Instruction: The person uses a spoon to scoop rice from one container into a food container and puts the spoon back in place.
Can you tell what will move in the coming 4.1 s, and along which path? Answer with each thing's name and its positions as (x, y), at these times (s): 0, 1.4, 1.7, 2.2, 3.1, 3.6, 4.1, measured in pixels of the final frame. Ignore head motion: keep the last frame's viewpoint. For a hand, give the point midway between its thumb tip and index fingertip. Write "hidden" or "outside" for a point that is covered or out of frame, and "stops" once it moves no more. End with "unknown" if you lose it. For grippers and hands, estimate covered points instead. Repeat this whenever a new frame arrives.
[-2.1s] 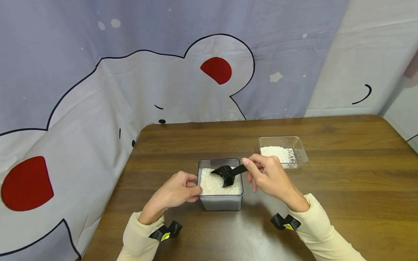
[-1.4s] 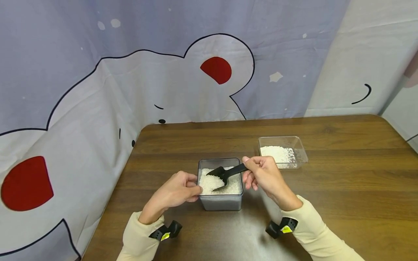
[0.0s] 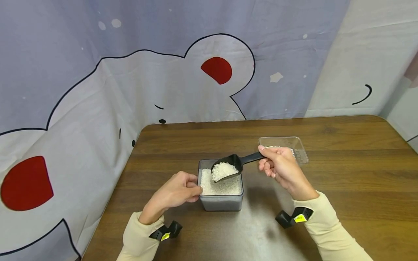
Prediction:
black plastic scoop: (240, 162) (285, 140) (295, 139) (311, 140) (312, 141) (309, 141) hidden
right hand: (254, 151) (303, 135) (313, 135) (328, 135) (326, 133) (325, 134) unknown

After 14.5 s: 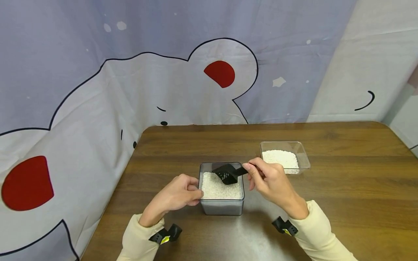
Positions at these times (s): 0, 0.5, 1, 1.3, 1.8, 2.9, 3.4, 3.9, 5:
black plastic scoop: (234, 173) (231, 178) (228, 179) (228, 179) (229, 178) (242, 166) (255, 158) (272, 149) (308, 146)
right hand: (242, 170) (240, 172) (240, 169) (241, 170) (243, 169) (256, 156) (270, 149) (289, 143) (324, 142)

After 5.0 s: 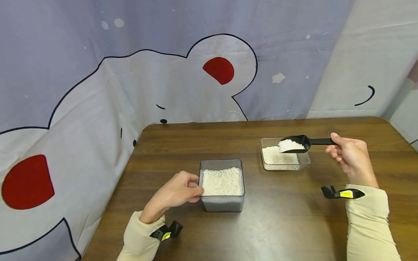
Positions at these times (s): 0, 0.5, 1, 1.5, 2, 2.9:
black plastic scoop: (308, 142) (309, 144) (311, 143) (304, 143) (292, 143) hidden
right hand: (324, 137) (325, 137) (327, 136) (320, 136) (308, 137) unknown

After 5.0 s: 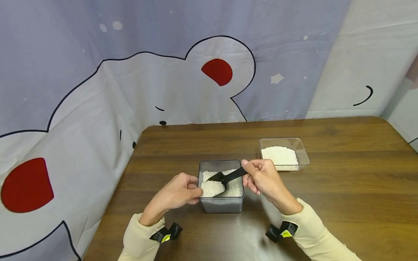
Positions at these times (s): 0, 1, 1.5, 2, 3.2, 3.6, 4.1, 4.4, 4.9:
black plastic scoop: (226, 178) (232, 169) (236, 167) (238, 167) (283, 142) (303, 138) (317, 139) (317, 141) (317, 144)
right hand: (240, 169) (247, 160) (251, 157) (252, 157) (301, 138) (323, 135) (336, 135) stops

